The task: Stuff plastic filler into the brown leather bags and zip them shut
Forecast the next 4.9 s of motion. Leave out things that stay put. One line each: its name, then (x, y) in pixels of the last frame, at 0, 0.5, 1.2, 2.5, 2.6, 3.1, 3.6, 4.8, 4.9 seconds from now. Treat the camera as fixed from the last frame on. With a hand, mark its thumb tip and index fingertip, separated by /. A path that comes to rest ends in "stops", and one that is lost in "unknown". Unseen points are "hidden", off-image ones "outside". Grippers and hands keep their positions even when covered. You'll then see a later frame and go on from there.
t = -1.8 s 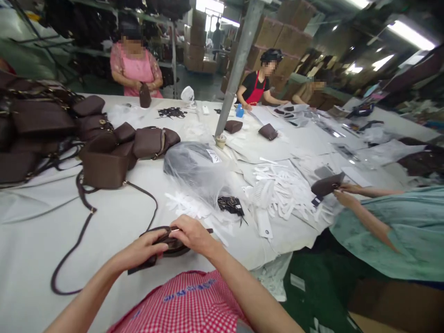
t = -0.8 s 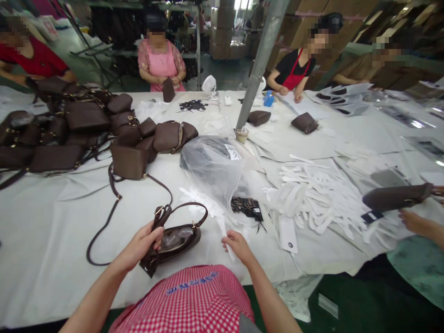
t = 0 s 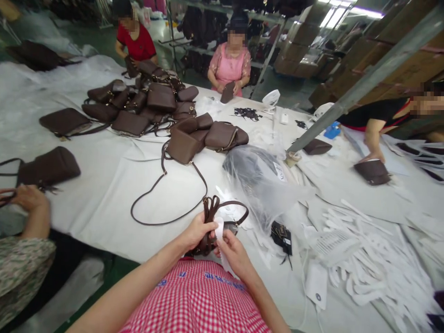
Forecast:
white paper strip: (221, 240) (220, 229) (217, 228) (226, 228) (222, 229) (231, 239) (221, 245) (215, 232) (220, 235)
left hand: (220, 225)/(215, 222) (221, 229)/(222, 226) (216, 223)/(223, 226) (210, 229)/(217, 219) (212, 230)/(220, 221) (215, 220)/(212, 227) (216, 233)/(219, 228) (220, 213)/(221, 216) (218, 211)/(218, 211)
right hand: (218, 237)/(218, 241) (220, 228)/(215, 235) (212, 234)/(208, 238) (267, 231)/(272, 229) (265, 235)/(266, 227) (226, 226)/(224, 230) (217, 221)/(214, 216) (225, 211)/(220, 205) (215, 219)/(220, 208)

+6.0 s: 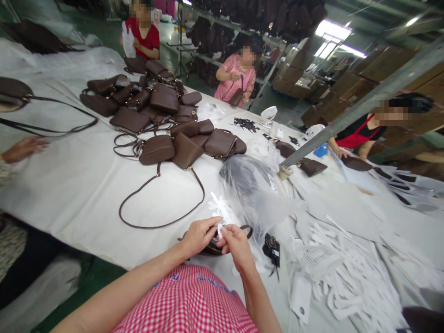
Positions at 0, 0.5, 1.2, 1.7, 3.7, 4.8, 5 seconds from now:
white paper strip: (220, 229) (222, 224) (221, 231) (223, 229) (212, 240) hidden hidden
left hand: (216, 228)/(223, 222) (214, 229)/(218, 227) (215, 231)/(217, 233) (224, 245)/(220, 239) (213, 238)/(219, 240) (206, 254)/(200, 263) (207, 255)/(201, 262)
right hand: (220, 227)/(221, 232) (220, 225)/(224, 220) (222, 225)/(219, 230) (228, 216)/(226, 222) (223, 244)/(211, 243) (213, 250)/(212, 249) (213, 249)/(212, 250)

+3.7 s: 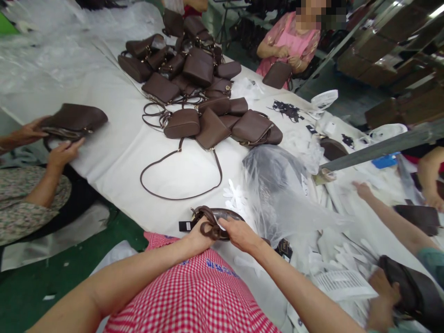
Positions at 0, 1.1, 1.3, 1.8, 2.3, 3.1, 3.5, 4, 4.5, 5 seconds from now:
brown leather bag: (218, 223) (219, 225) (219, 225) (221, 222) (220, 227) (225, 227) (229, 225) (229, 226) (230, 226) (223, 227)
left hand: (222, 224)/(228, 227) (211, 236)/(204, 243) (212, 237)/(206, 242) (218, 239)/(212, 240) (216, 236)/(212, 235) (228, 236)/(228, 241) (231, 237)/(232, 238) (228, 222)/(229, 224) (224, 212)/(228, 214) (218, 204)/(222, 203)
right hand: (232, 232)/(219, 228) (219, 234)/(219, 232) (219, 233)/(218, 233) unknown

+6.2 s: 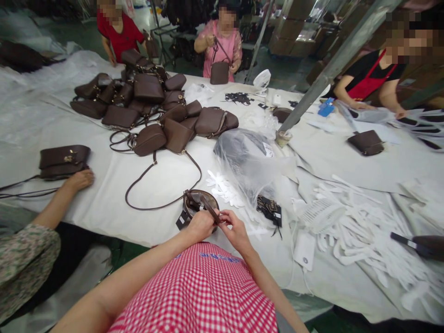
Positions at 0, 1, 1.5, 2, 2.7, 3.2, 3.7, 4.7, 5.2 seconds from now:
brown leather bag: (202, 210) (201, 209) (202, 210) (205, 209) (209, 217) (200, 217) (199, 216) (200, 222) (215, 224)
left hand: (216, 223)/(217, 220) (207, 214)/(211, 216) (206, 207)/(209, 209) (207, 209)/(208, 210) (193, 202)/(194, 206) (185, 204)/(187, 198) (187, 207)/(186, 207) (192, 220)/(201, 211) (203, 224)/(208, 217)
right hand: (220, 224)/(219, 215) (213, 218)/(214, 214) (216, 217)/(216, 216) (215, 216)/(215, 214) (225, 223)/(228, 224) (208, 218)/(206, 207) (204, 216)/(198, 207) (199, 218)/(198, 216) (204, 224)/(202, 222)

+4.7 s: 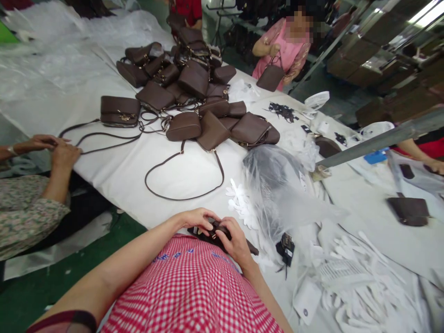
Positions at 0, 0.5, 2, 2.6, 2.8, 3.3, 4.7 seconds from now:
brown leather bag: (219, 236) (233, 243) (240, 249) (244, 243) (232, 238) (231, 238) (230, 242)
left hand: (211, 230)/(220, 223) (222, 239)/(226, 231) (231, 249)/(228, 246) (233, 242)/(234, 242) (235, 234)/(236, 233) (258, 265)/(260, 260) (237, 236)/(238, 229)
right hand: (220, 232)/(219, 229) (222, 238)/(220, 236) (239, 252)/(239, 254) (249, 246)/(241, 245) (247, 237)/(243, 243) (265, 259)/(257, 262) (243, 260)/(248, 241)

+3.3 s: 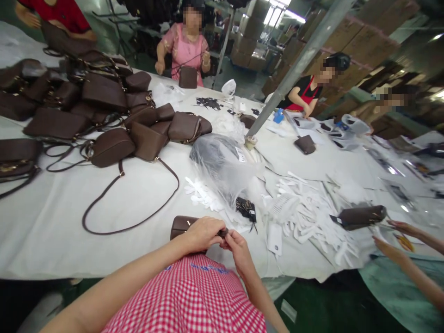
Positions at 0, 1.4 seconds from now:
left hand: (222, 241)/(223, 235) (195, 228)/(197, 221)
right hand: (225, 232)/(223, 239) (211, 245)/(210, 226)

